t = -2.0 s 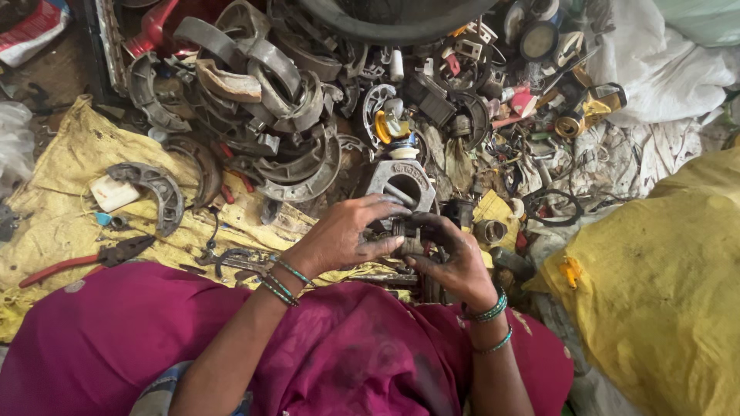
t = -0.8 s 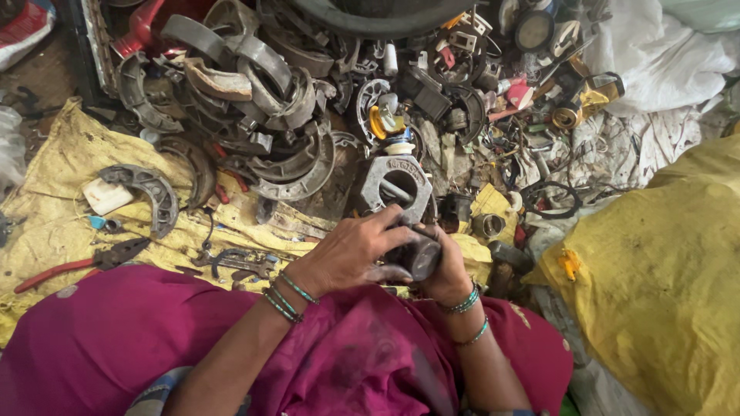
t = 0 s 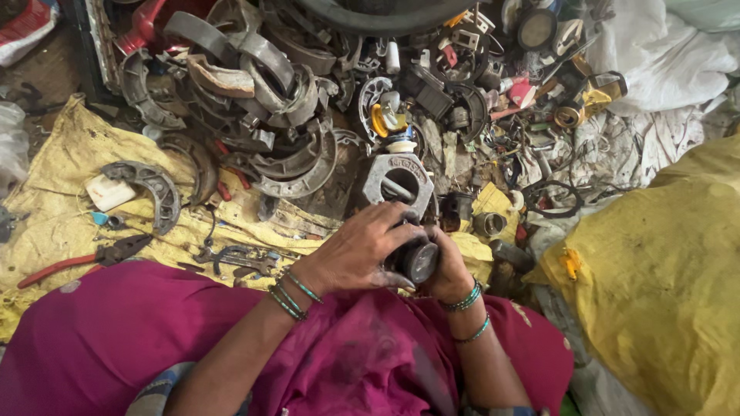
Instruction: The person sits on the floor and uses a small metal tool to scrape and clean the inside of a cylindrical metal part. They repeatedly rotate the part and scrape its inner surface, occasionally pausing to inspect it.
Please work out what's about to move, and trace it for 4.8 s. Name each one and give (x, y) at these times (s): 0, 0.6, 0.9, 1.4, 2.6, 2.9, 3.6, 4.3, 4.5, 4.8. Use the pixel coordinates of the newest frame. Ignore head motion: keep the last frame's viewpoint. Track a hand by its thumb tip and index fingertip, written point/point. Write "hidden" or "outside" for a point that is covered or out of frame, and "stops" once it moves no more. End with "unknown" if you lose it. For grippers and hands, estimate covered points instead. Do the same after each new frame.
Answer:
grooved metal piston: (416, 258) (413, 255) (410, 255) (413, 252) (417, 217) (414, 231) (411, 233) stops
left hand: (406, 287)/(421, 227) (412, 282)/(413, 226) (411, 285)/(414, 224) (415, 285)/(417, 222) (402, 223)/(399, 197) (399, 255)/(414, 208) (406, 254)/(408, 198) (399, 245)/(400, 203) (408, 259)/(403, 199) (406, 260)/(401, 208)
right hand: (427, 228)/(406, 229) (424, 221)/(402, 220) (419, 223)/(401, 225) (421, 227)/(407, 226) (445, 211)/(415, 201) (437, 206)/(403, 216) (434, 211)/(407, 212) (426, 213)/(407, 216) (434, 206)/(409, 211) (430, 212)/(400, 223)

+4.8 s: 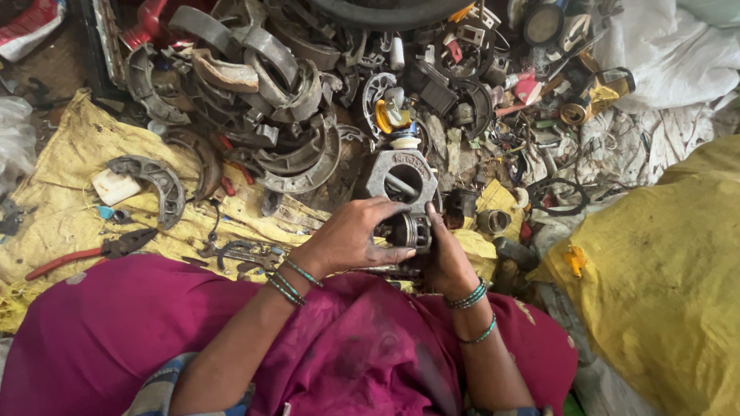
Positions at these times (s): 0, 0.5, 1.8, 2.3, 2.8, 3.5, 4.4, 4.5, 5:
grooved metal piston: (412, 231) (411, 226) (380, 207) (364, 194) (356, 189) (349, 178) (365, 192) stops
black-handled screwdriver: hidden hidden hidden hidden hidden (476, 192) (425, 233) stops
left hand: (410, 259)/(405, 206) (413, 251)/(410, 197) (391, 227)/(384, 191) (356, 192)/(362, 178) (345, 185)/(357, 175) (362, 195)/(352, 159) (376, 213)/(366, 170) (378, 216)/(369, 172) (381, 221)/(368, 174)
right hand: (434, 210)/(404, 221) (437, 209)/(416, 210) (438, 225)/(455, 226) (402, 263)/(401, 258) (398, 273)/(399, 274) (482, 231)/(475, 205) (433, 247)/(434, 227) stops

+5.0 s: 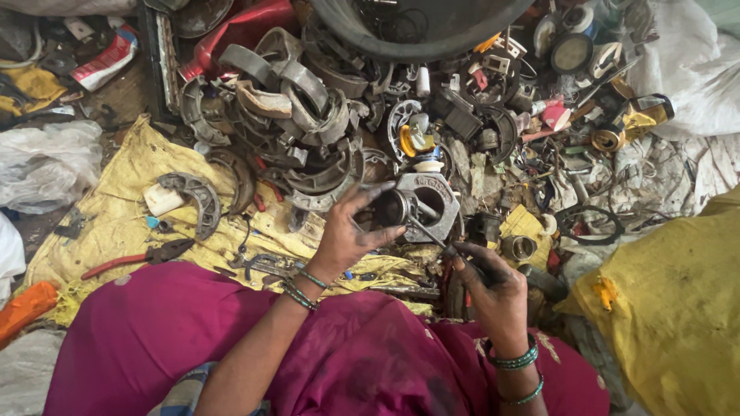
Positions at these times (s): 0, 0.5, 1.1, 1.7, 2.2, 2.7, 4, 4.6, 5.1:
grooved metal piston: (393, 208) (395, 208) (393, 210) (389, 212) (422, 249) (397, 208) (387, 214) (424, 236) (433, 238)
black-handled screwdriver: (451, 251) (455, 250) (452, 253) (446, 253) (461, 245) (463, 247) (439, 248) (472, 240) (465, 245)
left hand: (403, 233)/(393, 188) (406, 232)/(396, 190) (404, 235)/(393, 189) (404, 232)/(390, 190) (431, 279)/(428, 227) (408, 233)/(396, 187) (405, 236)/(389, 194) (428, 264)/(423, 213) (430, 265)/(424, 214)
right hand: (457, 262)/(458, 244) (467, 262)/(469, 245) (462, 265)/(464, 248) (450, 267)/(455, 246) (459, 252)/(467, 235) (475, 261)/(479, 245) (441, 265)/(447, 246) (484, 248)/(482, 230) (452, 257)/(446, 241)

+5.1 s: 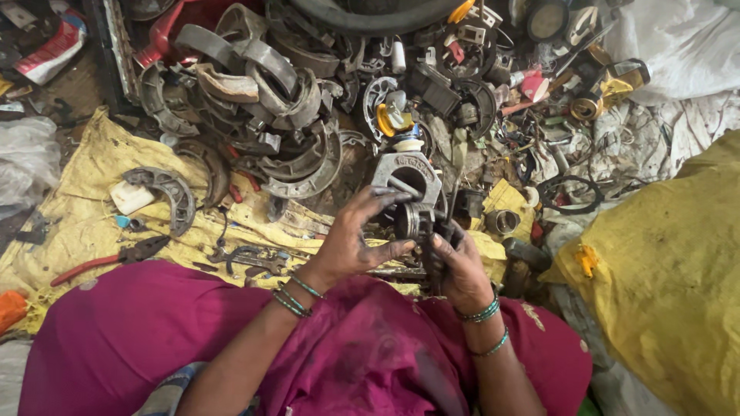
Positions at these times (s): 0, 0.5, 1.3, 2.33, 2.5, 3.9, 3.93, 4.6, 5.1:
grooved metal piston: (414, 221) (413, 229) (410, 232) (425, 271) (423, 270) (423, 224) (423, 224) (421, 223) (434, 212)
black-handled screwdriver: (447, 225) (440, 232) (431, 233) (447, 229) (448, 230) hidden hidden (449, 222) (456, 208)
left hand: (411, 249)/(403, 196) (406, 248)/(401, 209) (390, 242)/(389, 206) (403, 289)/(422, 238) (408, 298)/(418, 235) (420, 253)/(406, 204) (420, 252)/(405, 205) (411, 245)/(405, 228) (425, 239)/(412, 201)
right hand: (435, 239)/(429, 222) (414, 247)/(419, 213) (405, 256)/(415, 220) (446, 244)/(424, 244) (442, 245)/(413, 245) (453, 233)/(424, 232) (453, 233)/(424, 234) (424, 243)/(432, 216) (453, 220)/(443, 218)

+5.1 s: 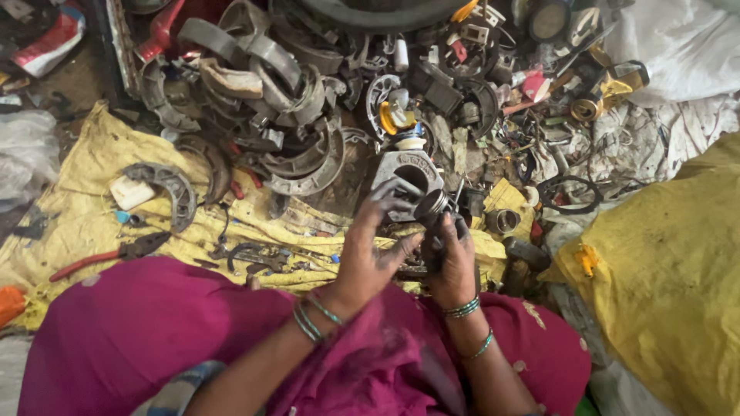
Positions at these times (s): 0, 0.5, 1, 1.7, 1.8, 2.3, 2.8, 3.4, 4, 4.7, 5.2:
grooved metal piston: (432, 209) (410, 233) (411, 237) (410, 234) (410, 234) (397, 216) (379, 204) (375, 203) (369, 206) (411, 227) (410, 233)
black-handled screwdriver: (454, 206) (418, 212) (420, 216) (425, 221) (424, 221) (434, 218) (415, 241) (413, 236) (409, 228) (434, 248) (428, 226)
left hand: (425, 236)/(412, 198) (408, 263)/(413, 206) (410, 265)/(407, 208) (410, 260)/(404, 209) (412, 259)/(407, 208) (400, 241)/(386, 193) (387, 228)/(371, 183) (386, 228)/(371, 180) (388, 228)/(373, 186) (412, 255)/(408, 202) (404, 247)/(403, 209)
right hand: (451, 218)/(442, 215) (440, 221)/(422, 230) (432, 223)/(418, 231) (432, 229)/(419, 224) (435, 221)/(418, 230) (438, 229)/(432, 205) (420, 259)/(417, 234) (416, 256)/(415, 230) (409, 252)/(410, 223) (438, 233)/(429, 225) (424, 237)/(422, 218)

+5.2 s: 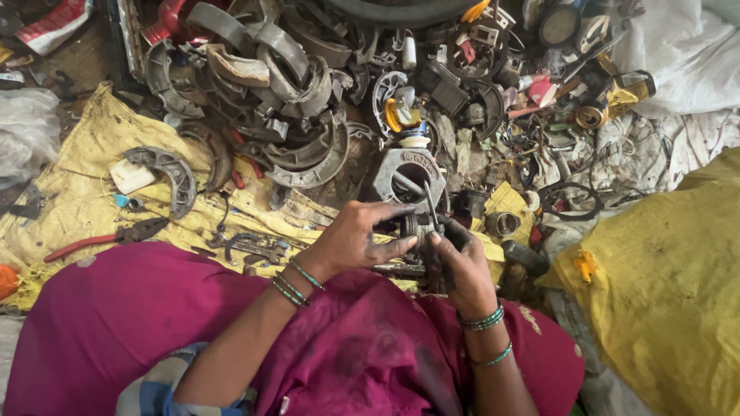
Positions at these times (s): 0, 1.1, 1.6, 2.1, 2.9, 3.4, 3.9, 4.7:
grooved metal piston: (419, 231) (423, 228) (411, 212) (397, 195) stops
black-handled screwdriver: (436, 225) (449, 253) (448, 223) (435, 234) stops
left hand: (413, 244)/(414, 206) (399, 206)/(411, 201) (413, 244)/(407, 192) (401, 226)/(389, 171) (399, 225)/(391, 172) (396, 222)/(390, 173) (402, 229)/(397, 174) (389, 228)/(398, 180)
right hand: (432, 236)/(430, 217) (447, 232)/(437, 218) (449, 226)/(445, 211) (436, 248)/(437, 222) (435, 250)/(434, 228) (439, 247)/(441, 228) (439, 244)/(439, 221) (439, 253)/(434, 229)

